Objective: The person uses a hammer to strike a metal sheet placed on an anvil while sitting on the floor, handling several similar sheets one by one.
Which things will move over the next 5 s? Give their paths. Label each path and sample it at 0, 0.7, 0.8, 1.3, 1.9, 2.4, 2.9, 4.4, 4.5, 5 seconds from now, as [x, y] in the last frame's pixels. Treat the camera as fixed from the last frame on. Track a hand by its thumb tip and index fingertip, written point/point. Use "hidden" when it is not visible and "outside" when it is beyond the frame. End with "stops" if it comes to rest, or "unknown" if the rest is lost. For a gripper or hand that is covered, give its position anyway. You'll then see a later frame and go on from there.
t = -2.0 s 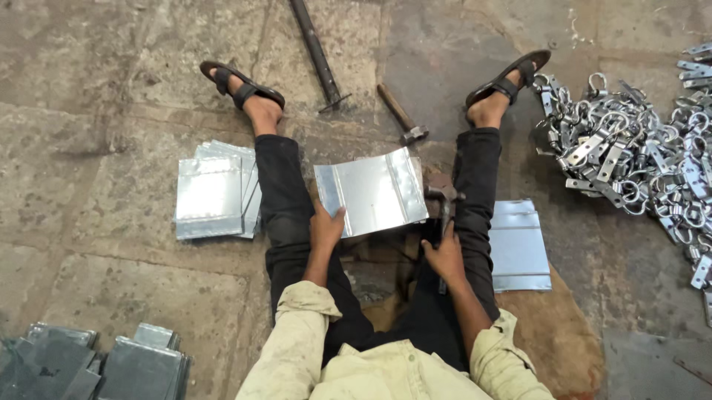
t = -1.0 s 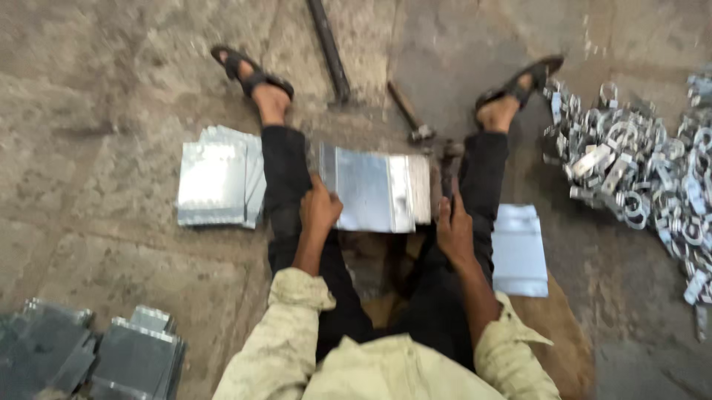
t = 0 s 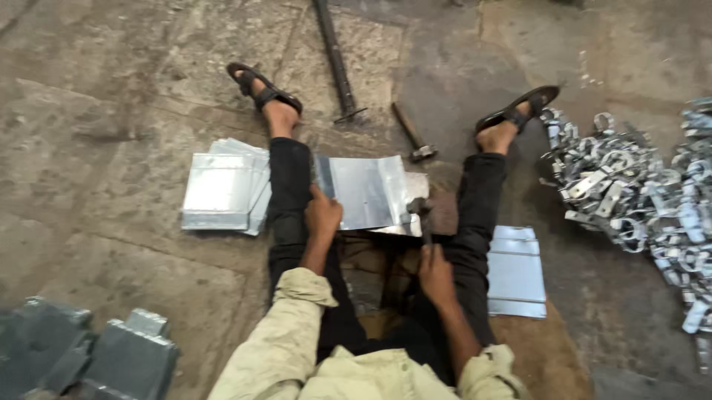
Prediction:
ball-peen hammer with dark handle: [426, 231] [468, 242] [463, 244] [452, 249] [443, 250] [439, 241] [471, 237] [637, 247] [671, 306] [536, 182]
shiny metal sheet with folded edges: [362, 193] [391, 216] [387, 213] [382, 212] [381, 216] [379, 210] [398, 226] [390, 225] stops
left hand: [335, 200]/[313, 186] [335, 235]/[345, 211] [343, 224]/[337, 205] [369, 242]/[353, 214] [374, 264]/[382, 229] [363, 253]/[385, 224] [394, 261]/[391, 229] [368, 218]/[333, 219] [368, 219]/[332, 219] [367, 216]/[337, 222]
right hand: [425, 248]/[429, 251] [464, 252]/[456, 260] [459, 254]/[453, 262] [446, 259]/[446, 267] [436, 258]/[441, 263] [436, 255]/[439, 251] [460, 267]/[458, 264] [537, 279]/[520, 263] [576, 288]/[542, 264] [508, 234]/[496, 248]

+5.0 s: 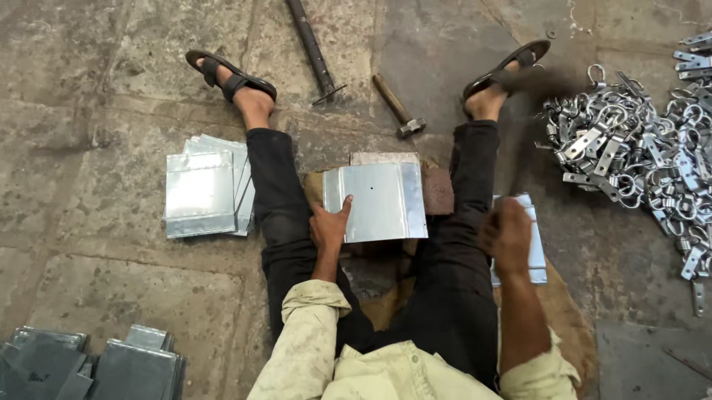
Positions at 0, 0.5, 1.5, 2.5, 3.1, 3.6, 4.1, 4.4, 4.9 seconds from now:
ball-peen hammer with dark handle: [523, 150] [446, 182] [464, 188] [603, 215] [547, 186] [500, 161] [427, 204] [638, 258] [499, 190]
left hand: [351, 199]/[322, 208] [349, 198]/[325, 209] [349, 195]/[325, 205] [347, 191]/[327, 206] [348, 188]/[326, 201] [346, 190]/[325, 203] [346, 188]/[324, 201] stops
right hand: [497, 206]/[485, 221] [453, 215]/[450, 225] [449, 231]/[447, 237] [552, 246]/[522, 242] [511, 240]/[487, 240] [499, 230]/[485, 241] [444, 247]/[444, 253] [536, 266]/[514, 254] [498, 252]/[481, 255]

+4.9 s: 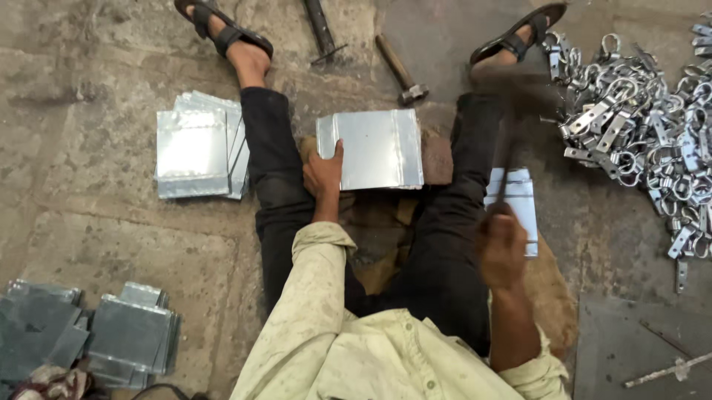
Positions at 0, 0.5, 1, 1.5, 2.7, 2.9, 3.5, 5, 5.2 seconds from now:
ball-peen hammer with dark handle: [507, 156] [462, 172] [429, 192] [429, 202] [437, 161] [452, 180] [462, 177] [496, 184] [447, 147]
shiny metal sheet with folded edges: [369, 150] [368, 148] [366, 147] [366, 148] [369, 167] [350, 138] [374, 166] stops
left hand: [343, 142]/[320, 154] [342, 139]/[319, 152] [342, 139]/[321, 154] [339, 140]/[312, 144] [338, 160]/[317, 174] [326, 157]/[313, 167] [344, 167]/[324, 164] [354, 167]/[311, 163] [352, 167]/[313, 165]
right hand: [500, 219]/[481, 221] [468, 218]/[461, 229] [443, 232]/[442, 243] [446, 238]/[445, 241] [452, 191]/[445, 208] [453, 204]/[446, 220] [457, 205]/[449, 216] [490, 199]/[496, 184] [456, 183]/[456, 186]

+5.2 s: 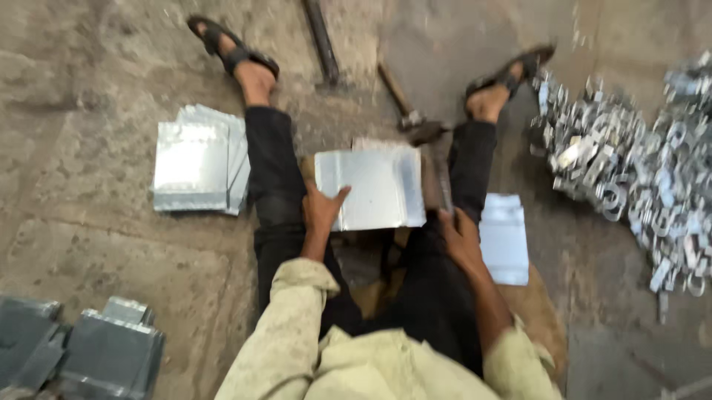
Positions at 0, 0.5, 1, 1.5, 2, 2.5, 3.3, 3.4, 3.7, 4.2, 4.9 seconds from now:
ball-peen hammer with dark handle: [442, 176] [435, 186] [603, 242] [583, 171] [455, 185] [414, 203] [473, 192] [574, 208] [449, 220] [603, 280] [496, 255]
shiny metal sheet with folded edges: [369, 190] [368, 189] [367, 188] [366, 185] [368, 189] [367, 183] [366, 177] [365, 178] [363, 176] [363, 178] [361, 171]
left hand: [349, 188]/[310, 183] [348, 187]/[313, 184] [347, 185]/[310, 183] [344, 183]/[311, 184] [345, 183]/[310, 182] [343, 179]/[312, 185] [339, 177]/[306, 171] [339, 174]/[309, 176] [338, 173]/[307, 176] [337, 172]/[303, 164] [333, 169]/[305, 166]
right hand: [449, 209]/[448, 213] [436, 210]/[439, 204] [529, 239]/[503, 212] [531, 232]/[513, 228] [456, 231]/[452, 238] [427, 238]/[430, 242] [467, 243]/[467, 240] [528, 266]/[503, 257] [446, 252]/[443, 250] [500, 275]/[487, 263] [464, 267]/[458, 263]

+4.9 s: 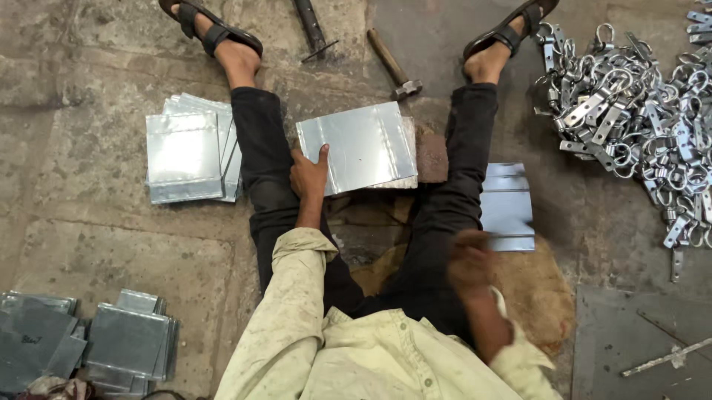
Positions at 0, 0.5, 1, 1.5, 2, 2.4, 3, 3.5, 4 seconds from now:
ball-peen hammer with dark handle: [495, 228] [596, 253] [512, 173] [421, 147] [440, 158] [417, 177] [411, 175] [399, 176] [399, 176]
shiny metal sheet with folded edges: [356, 149] [356, 149] [362, 161] [364, 169] [361, 166] [287, 158] [182, 162] stops
left hand: [327, 149]/[299, 149] [327, 147]/[299, 148] [333, 156]/[304, 159] [334, 164]/[307, 169] [318, 164]/[302, 167] [236, 188]/[239, 189] [205, 190]/[192, 201] [336, 209]/[324, 200] [366, 241]/[357, 224]
right hand: [465, 241]/[459, 237] [509, 258]/[488, 253] [502, 229]/[485, 231] [439, 188]/[434, 198] [445, 197]/[439, 213] [413, 217]/[423, 224] [409, 218]/[419, 212] [463, 203]/[477, 200] [494, 247]/[490, 256]

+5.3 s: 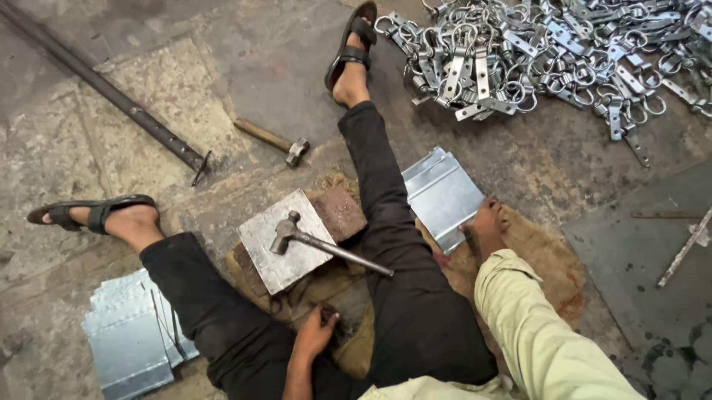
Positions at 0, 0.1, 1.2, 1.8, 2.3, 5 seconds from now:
ball-peen hammer with dark handle: [319, 243] [319, 243] [319, 243] [320, 240] [351, 250] [450, 145]
shiny metal sheet with folded edges: [445, 201] [447, 198] [326, 226] [263, 282] [243, 264] [256, 261]
left hand: [337, 313]/[329, 306] [339, 310]/[330, 303] [246, 312]/[277, 290] [225, 314]/[221, 304] [189, 282]/[187, 278] [208, 285]/[197, 276]
right hand: [458, 226]/[490, 192] [460, 227]/[491, 196] [377, 241]/[351, 232] [326, 273]/[327, 241] [355, 294]/[365, 292] [412, 251]/[403, 247]

